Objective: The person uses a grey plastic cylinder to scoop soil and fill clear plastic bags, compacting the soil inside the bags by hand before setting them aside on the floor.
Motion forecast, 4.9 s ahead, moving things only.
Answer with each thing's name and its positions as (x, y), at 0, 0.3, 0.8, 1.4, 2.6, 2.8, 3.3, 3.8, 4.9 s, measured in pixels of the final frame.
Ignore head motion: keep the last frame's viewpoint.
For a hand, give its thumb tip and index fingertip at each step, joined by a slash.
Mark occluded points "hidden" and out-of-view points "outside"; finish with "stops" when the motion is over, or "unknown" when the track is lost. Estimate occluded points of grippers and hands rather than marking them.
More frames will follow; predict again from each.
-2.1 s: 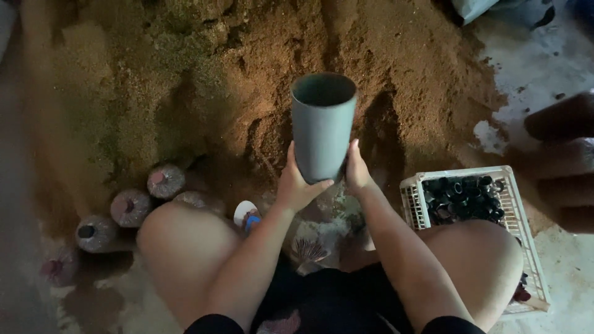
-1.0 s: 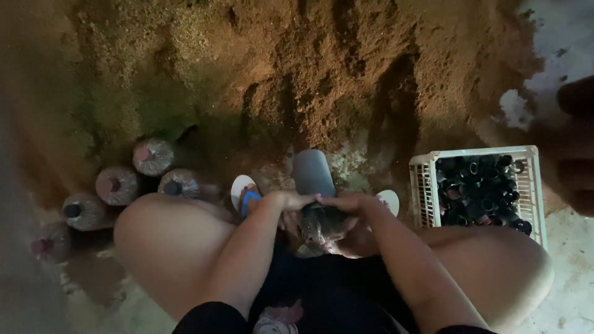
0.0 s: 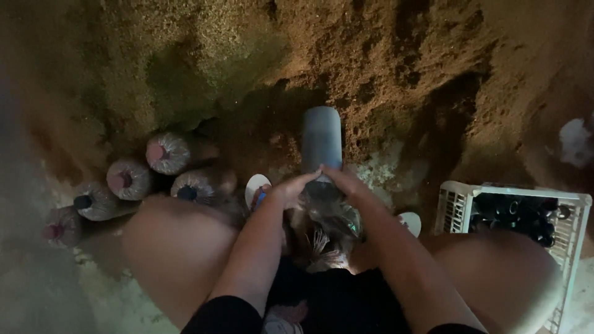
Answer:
grey plastic cylinder: (322, 140) (313, 133) (301, 116) (316, 134) (309, 179) (313, 193) (316, 191) (324, 168) (305, 129)
clear plastic bag: (329, 209) (325, 202) (311, 202) (313, 238) (318, 242) (319, 244) (324, 244) (334, 228) (325, 201)
left hand: (328, 167)/(313, 180) (319, 159)/(305, 169) (316, 151)/(298, 151) (323, 202)/(287, 147) (309, 220)/(301, 210) (320, 222)/(317, 216) (322, 217)/(319, 213) (328, 186)/(321, 195) (316, 154)/(308, 166)
right hand: (314, 163)/(336, 168) (308, 158)/(328, 159) (301, 147)/(316, 138) (353, 155)/(333, 128) (310, 201)/(336, 193) (310, 208)/(334, 208) (307, 209)/(328, 210) (317, 184)/(341, 188) (301, 150)/(324, 146)

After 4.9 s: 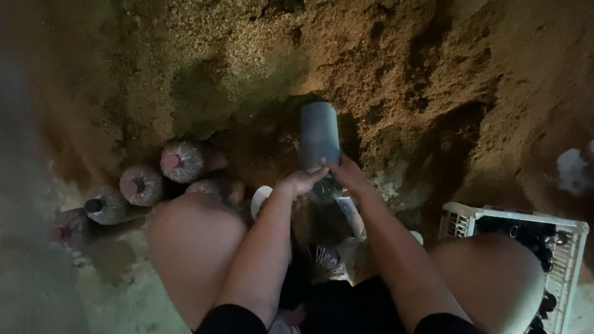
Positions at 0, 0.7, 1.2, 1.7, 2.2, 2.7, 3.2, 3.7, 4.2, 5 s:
grey plastic cylinder: (320, 136) (327, 144) (337, 168) (350, 198) (344, 165) (334, 191) (336, 195) (340, 184) (332, 158) (314, 150)
clear plastic bag: (336, 209) (330, 232) (328, 251) (331, 268) (344, 256) (341, 243) (340, 248) (345, 243) (338, 228) (331, 234)
left hand: (331, 162)/(320, 173) (338, 199)/(300, 166) (333, 226)/(299, 181) (336, 245)/(309, 195) (345, 220)/(314, 204) (341, 208)/(323, 209) (354, 231)/(333, 217) (353, 216)/(334, 208) (338, 196)/(322, 198) (334, 208)/(301, 176)
right hand: (316, 156)/(337, 155) (331, 176)/(342, 151) (379, 177)/(352, 156) (391, 205)/(366, 180) (353, 192)/(359, 173) (342, 211)/(355, 216) (341, 218)/(346, 224) (344, 206)/(357, 203) (324, 181)/(345, 179) (328, 182)/(339, 161)

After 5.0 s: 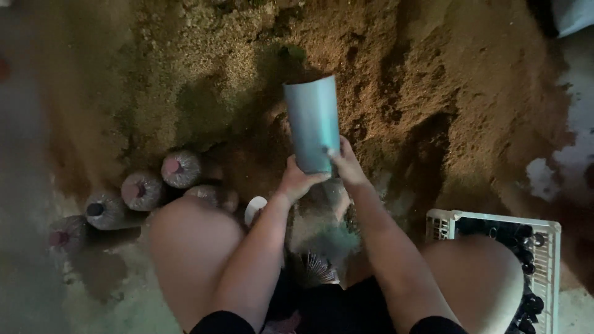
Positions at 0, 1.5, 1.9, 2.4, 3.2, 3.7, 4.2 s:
grey plastic cylinder: (313, 124) (327, 165) (340, 172) (346, 151) (328, 139) (330, 149) (345, 155)
clear plastic bag: (329, 199) (333, 224) (341, 227) (343, 211) (333, 212) (325, 226) (327, 230)
left hand: (332, 170)/(301, 154) (338, 183)/(324, 185) (351, 191)/(338, 195) (355, 174)/(334, 180) (338, 167)/(308, 167) (337, 198)/(299, 167) (343, 219)/(301, 171)
right hand: (326, 146)/(335, 136) (327, 177)/(341, 188) (349, 183)/(357, 197) (342, 166)/(347, 175) (331, 159)/(333, 161) (365, 167)/(339, 156) (402, 174)/(357, 157)

